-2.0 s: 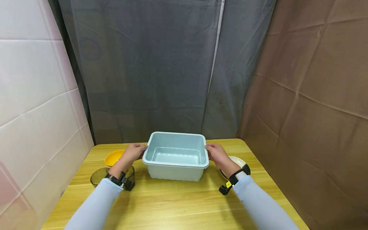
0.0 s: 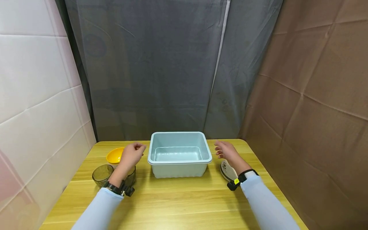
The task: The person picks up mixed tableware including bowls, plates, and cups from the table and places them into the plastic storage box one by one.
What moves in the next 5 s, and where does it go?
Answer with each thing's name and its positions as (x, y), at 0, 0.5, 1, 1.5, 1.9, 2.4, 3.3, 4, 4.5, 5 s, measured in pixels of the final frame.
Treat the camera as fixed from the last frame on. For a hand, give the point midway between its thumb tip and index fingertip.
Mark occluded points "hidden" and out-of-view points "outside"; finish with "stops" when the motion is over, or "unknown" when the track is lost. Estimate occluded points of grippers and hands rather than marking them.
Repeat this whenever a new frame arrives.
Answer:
white plate with dark green patch: (235, 170) (235, 170) (235, 170) (235, 170) (235, 170) (235, 170) (236, 169) (238, 167) (238, 161) (233, 157)
left hand: (148, 147) (144, 162) (150, 172) (153, 174) (153, 175) (151, 178) (150, 179) (151, 179) (151, 178) (151, 175)
right hand: (219, 144) (225, 161) (224, 171) (242, 164) (252, 163) (253, 164) (253, 166) (255, 164) (253, 160) (247, 154)

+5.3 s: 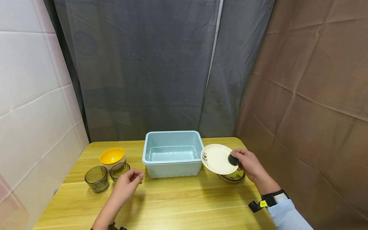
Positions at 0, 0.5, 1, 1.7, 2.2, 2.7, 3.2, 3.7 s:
white plate with dark green patch: (220, 159) (204, 165) (188, 169) (179, 167) (176, 167) (175, 168) (174, 166) (176, 153)
left hand: (147, 174) (157, 170) (169, 169) (168, 167) (165, 166) (165, 167) (164, 165) (166, 151)
right hand: (234, 154) (219, 157) (204, 160) (197, 161) (196, 163) (196, 163) (197, 164) (207, 165)

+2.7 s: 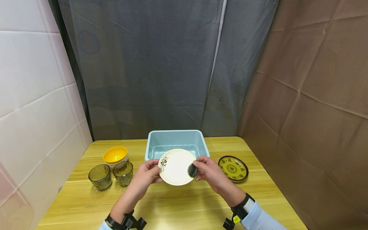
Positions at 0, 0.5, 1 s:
white plate with dark green patch: (178, 167) (177, 165) (179, 152)
left hand: (167, 166) (166, 164) (168, 150)
right hand: (198, 162) (199, 163) (210, 165)

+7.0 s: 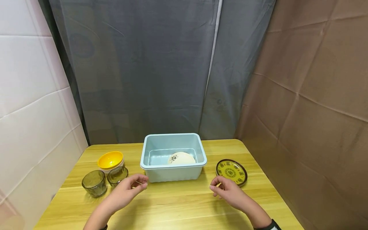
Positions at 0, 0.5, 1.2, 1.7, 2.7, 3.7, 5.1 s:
left hand: (153, 183) (151, 188) (152, 191) stops
right hand: (215, 187) (215, 189) (220, 184) (241, 168) (245, 167) (245, 167) (250, 164)

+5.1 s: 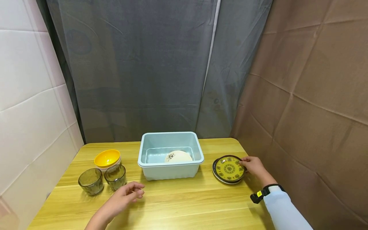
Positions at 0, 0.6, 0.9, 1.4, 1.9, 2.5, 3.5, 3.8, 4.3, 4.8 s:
yellow patterned plate: (231, 168) (230, 167) (230, 168) (225, 170) (209, 176) (188, 182) (167, 182) (167, 182) (166, 182) (161, 172)
left hand: (147, 190) (146, 188) (145, 187) (144, 184) (148, 183) (160, 182) (157, 176) (157, 177) (155, 178) (150, 167)
right hand: (245, 162) (245, 161) (245, 161) (239, 162) (223, 165) (203, 170) (185, 172) (185, 172) (187, 173) (194, 180)

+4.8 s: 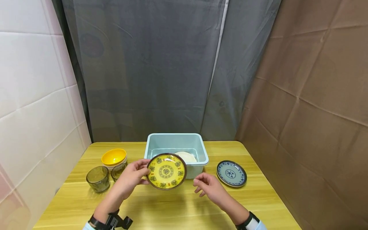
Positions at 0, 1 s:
yellow patterned plate: (166, 171) (170, 144)
left hand: (156, 166) (162, 139)
right hand: (198, 181) (204, 190)

